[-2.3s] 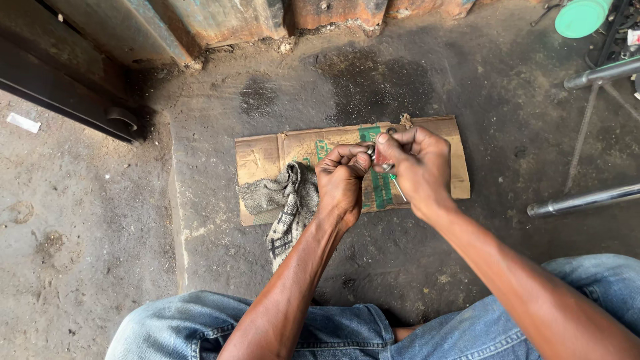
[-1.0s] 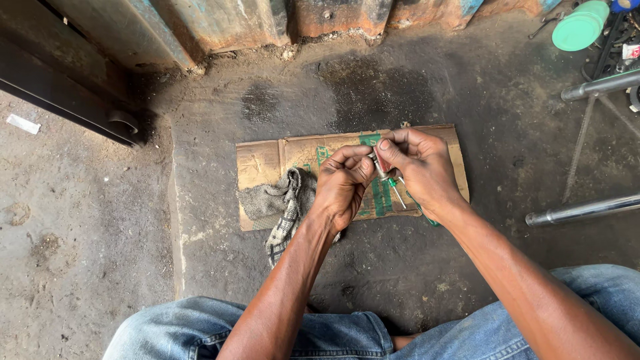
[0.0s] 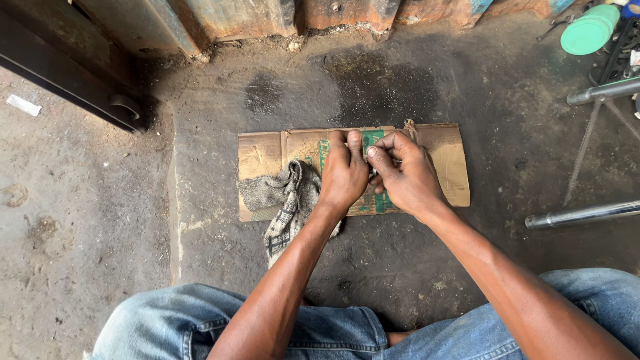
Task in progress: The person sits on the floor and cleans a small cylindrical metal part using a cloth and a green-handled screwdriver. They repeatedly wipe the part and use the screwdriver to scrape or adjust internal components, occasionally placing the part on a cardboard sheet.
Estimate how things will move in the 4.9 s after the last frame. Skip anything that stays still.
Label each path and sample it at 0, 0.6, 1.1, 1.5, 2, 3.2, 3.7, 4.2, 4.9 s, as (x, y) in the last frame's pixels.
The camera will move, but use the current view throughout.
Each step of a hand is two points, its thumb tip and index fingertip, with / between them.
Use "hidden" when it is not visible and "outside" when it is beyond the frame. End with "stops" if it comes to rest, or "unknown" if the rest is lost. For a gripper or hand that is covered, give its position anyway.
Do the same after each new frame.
small cylindrical metal part: (371, 173) (353, 185) (368, 187) (371, 190) (367, 179) (364, 184) (371, 193) (364, 163) (370, 172)
small red sandpaper piece: (374, 165) (361, 183) (367, 181) (370, 181) (375, 180) (389, 178) (392, 166) (394, 153) (380, 179)
left hand: (358, 129)/(354, 136) (350, 201)/(338, 195) (352, 185)/(351, 191) (358, 182)/(353, 181) (355, 173)/(351, 167) (352, 175)/(349, 172) (363, 185)/(356, 178) (364, 168)/(352, 166) (362, 181)/(354, 174)
right hand: (372, 153)/(373, 157) (358, 165)/(359, 169) (373, 157)/(379, 164) (381, 135)/(394, 138) (381, 164)/(386, 144) (398, 159)/(404, 146) (402, 153)/(407, 138) (398, 141)/(396, 144) (375, 162)/(378, 165)

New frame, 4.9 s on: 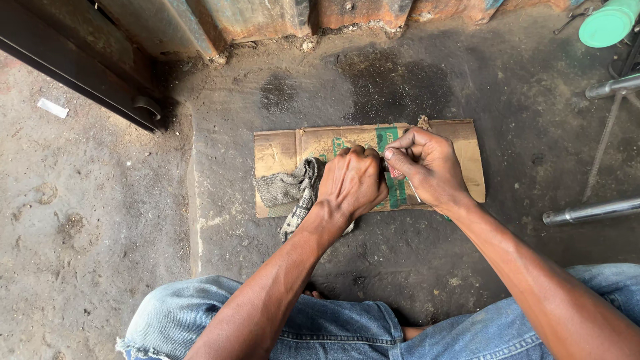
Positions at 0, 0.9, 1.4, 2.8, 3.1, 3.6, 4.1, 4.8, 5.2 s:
small cylindrical metal part: (383, 164) (382, 173) (378, 173) (378, 173) (382, 176) (386, 173) (373, 163) (373, 172) (372, 171)
small red sandpaper piece: (394, 170) (390, 175) (390, 180) (391, 175) (396, 175) (396, 165) (396, 154) (384, 177) (383, 173)
right hand: (389, 153)/(391, 156) (383, 157)/(384, 159) (382, 166)/(380, 164) (384, 161)/(386, 166) (388, 161)/(389, 166) (390, 164)/(388, 168) (396, 141)/(390, 141) (380, 163)/(380, 163) (381, 161)/(381, 165)

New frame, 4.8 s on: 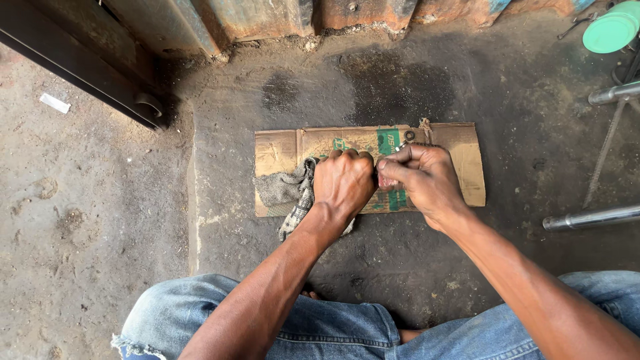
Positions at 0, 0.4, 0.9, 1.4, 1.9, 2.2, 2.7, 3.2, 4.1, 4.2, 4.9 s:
small cylindrical metal part: (375, 175) (374, 173) (371, 178) (372, 179) (373, 179) (373, 180) (368, 177) (377, 180) (387, 189) (382, 184) (380, 182)
small red sandpaper piece: (386, 180) (385, 176) (382, 183) (380, 184) (380, 184) (385, 184) (401, 164) (390, 178) (403, 170) (405, 169) (395, 179)
left hand: (368, 172)/(360, 173) (376, 177)/(361, 170) (367, 171)/(364, 168) (364, 171)/(363, 167) (368, 170)/(365, 164) (369, 171)/(366, 167) (366, 180)/(357, 168) (367, 168)/(364, 165) (381, 182)/(378, 175) (373, 175)/(373, 168) (379, 178)/(372, 168)
right hand: (382, 166)/(382, 166) (383, 164)/(383, 168) (379, 168)/(382, 173) (379, 170)/(384, 175) (380, 171)/(384, 176) (382, 169)/(386, 174) (397, 142)/(402, 161) (395, 155)/(400, 172) (404, 142)/(413, 155) (410, 144)/(421, 159) (400, 157)/(413, 170)

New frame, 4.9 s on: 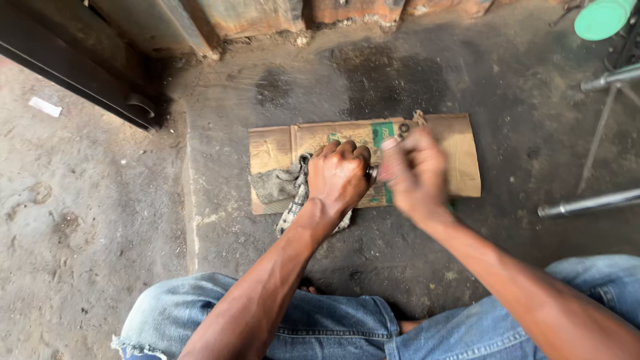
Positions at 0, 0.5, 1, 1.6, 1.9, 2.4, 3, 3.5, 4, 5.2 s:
small cylindrical metal part: (371, 173) (380, 182) (373, 170) (372, 169) (379, 175) (370, 164) (372, 168) (373, 172) (377, 173) hidden
small red sandpaper piece: (385, 170) (399, 151) (381, 172) (398, 151) (394, 154) (383, 161) (391, 156) (379, 166) (392, 156) (376, 171)
right hand: (389, 147)/(402, 159) (398, 121)/(409, 137) (384, 152)/(393, 160) (396, 126)/(409, 142) (390, 128)/(402, 141) (385, 138)/(399, 151) (392, 130)/(407, 144) (378, 140)/(391, 154) (390, 127)/(403, 139) (374, 149)/(389, 158)

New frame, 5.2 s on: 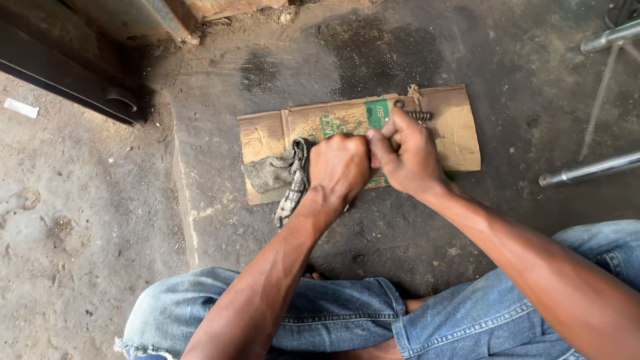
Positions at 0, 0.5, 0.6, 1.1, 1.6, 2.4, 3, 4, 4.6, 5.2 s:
small cylindrical metal part: hidden (381, 156) (371, 141) (371, 136) (363, 154) (355, 163) (355, 168) (351, 172) stops
small red sandpaper piece: (375, 159) (402, 135) (403, 128) (392, 112) (378, 150) (365, 159) hidden hidden (357, 168) (358, 166)
left hand: (366, 148)/(358, 158) (374, 162)/(372, 158) (384, 151)/(369, 155) (381, 138)/(388, 143) (346, 167)/(346, 137) (345, 176)/(355, 152) (349, 182)/(355, 153) (342, 179)/(350, 157) (344, 178)/(353, 159) (343, 189)/(352, 158)
right hand: (372, 136)/(389, 145) (398, 111)/(411, 121) (401, 105)/(412, 115) (392, 119)/(392, 101) (381, 146)/(384, 145) (367, 162)/(367, 154) (361, 161)/(355, 143) (370, 169)/(363, 157) (358, 163)/(358, 155) (367, 167)/(361, 154)

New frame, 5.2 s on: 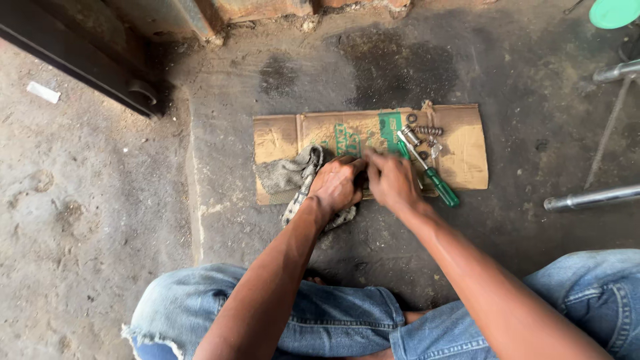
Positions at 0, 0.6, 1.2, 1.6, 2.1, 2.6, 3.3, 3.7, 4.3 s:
left hand: (352, 192)/(363, 163) (360, 177)/(364, 164) (355, 186)/(360, 168) (356, 183)/(361, 164) (357, 180)/(361, 158) (354, 190)/(359, 157) (359, 183)/(361, 159) (354, 180)/(354, 162) (359, 180)/(360, 160)
right hand: (377, 172)/(371, 159) (374, 173)/(376, 162) (377, 170)/(368, 154) (375, 171)/(368, 156) (372, 164)/(370, 153) (371, 164)/(364, 151) (372, 170)/(366, 151) (374, 166)/(366, 153) (370, 158)/(368, 148)

